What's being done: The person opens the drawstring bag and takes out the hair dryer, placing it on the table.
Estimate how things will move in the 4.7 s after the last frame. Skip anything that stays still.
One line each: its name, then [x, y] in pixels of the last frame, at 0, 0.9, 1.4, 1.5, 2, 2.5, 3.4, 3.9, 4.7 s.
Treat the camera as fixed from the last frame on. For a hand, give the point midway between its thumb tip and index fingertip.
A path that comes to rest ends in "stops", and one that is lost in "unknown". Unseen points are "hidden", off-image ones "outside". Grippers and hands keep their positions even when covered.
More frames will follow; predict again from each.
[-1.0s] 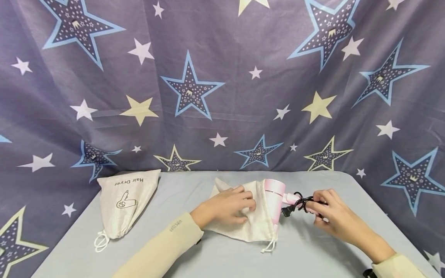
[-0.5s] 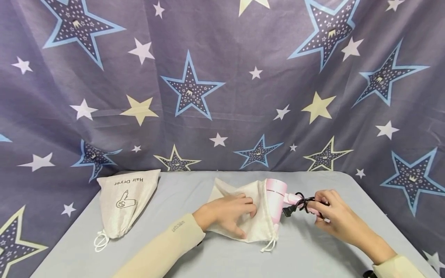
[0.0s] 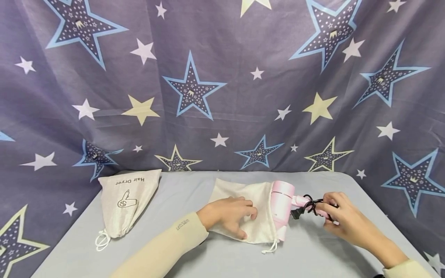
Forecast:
pink hair dryer with black cord: [294, 201] [322, 187] [328, 178] [330, 178] [338, 181] stops
right hand: [315, 212] [339, 204] [339, 195] [339, 194] [342, 193] [343, 195] [344, 199] [333, 193] [297, 190]

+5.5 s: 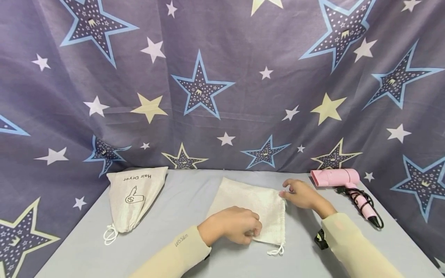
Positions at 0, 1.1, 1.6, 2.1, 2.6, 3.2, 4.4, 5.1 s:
plain cream drawstring bag: [250, 211] [250, 210] [249, 209] [252, 207] [259, 203] [272, 203] [297, 203] [305, 205]
left hand: [244, 235] [241, 234] [238, 231] [240, 226] [246, 221] [259, 216] [281, 216] [289, 218]
right hand: [275, 188] [263, 193] [265, 193] [273, 195] [282, 195] [294, 197] [322, 203] [331, 207]

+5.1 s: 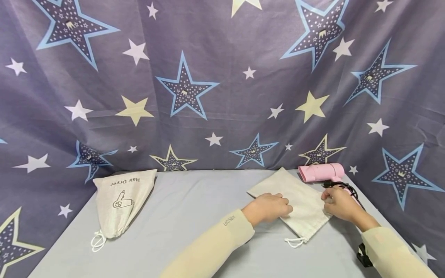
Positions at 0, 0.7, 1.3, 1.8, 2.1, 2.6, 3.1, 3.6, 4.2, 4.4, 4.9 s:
left hand: [278, 214] [272, 216] [227, 204] [191, 195] [173, 188] [144, 186] [126, 192] stops

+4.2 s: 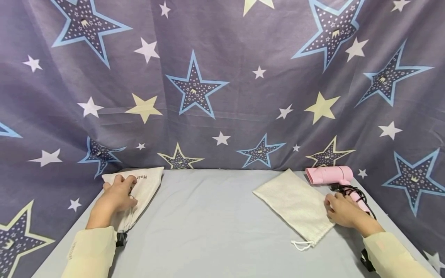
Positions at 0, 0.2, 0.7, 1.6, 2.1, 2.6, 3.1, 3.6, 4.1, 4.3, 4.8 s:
cream drawstring bag printed 'Hair Dryer': [131, 197] [131, 197] [133, 197] [151, 197] [162, 197] [169, 197] [178, 195] [189, 194] [200, 194] [203, 194] [211, 194]
left hand: [132, 191] [132, 191] [134, 191] [151, 190] [161, 191] [169, 191] [179, 189] [189, 188] [200, 188] [204, 188] [212, 188]

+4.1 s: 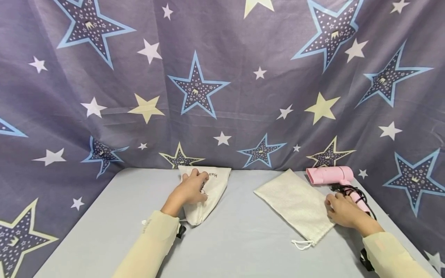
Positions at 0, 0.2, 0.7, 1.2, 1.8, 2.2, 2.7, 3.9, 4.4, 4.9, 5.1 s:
cream drawstring bag printed 'Hair Dryer': [201, 193] [204, 193] [212, 193] [222, 193] [224, 193] [224, 193] [224, 193] [225, 192] [224, 192] [224, 189] [223, 188]
left hand: [202, 188] [205, 188] [213, 188] [222, 189] [224, 189] [225, 190] [221, 195] [205, 210] [206, 210] [207, 204] [207, 199]
right hand: [321, 208] [321, 208] [321, 208] [321, 208] [321, 207] [314, 201] [293, 195] [239, 197] [228, 200] [225, 206] [225, 204]

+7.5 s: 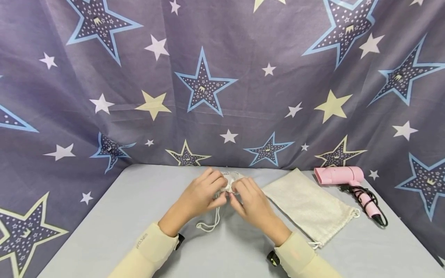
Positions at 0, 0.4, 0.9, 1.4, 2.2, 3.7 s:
left hand: [219, 188] [219, 186] [221, 188] [221, 190] [213, 190] [207, 196]

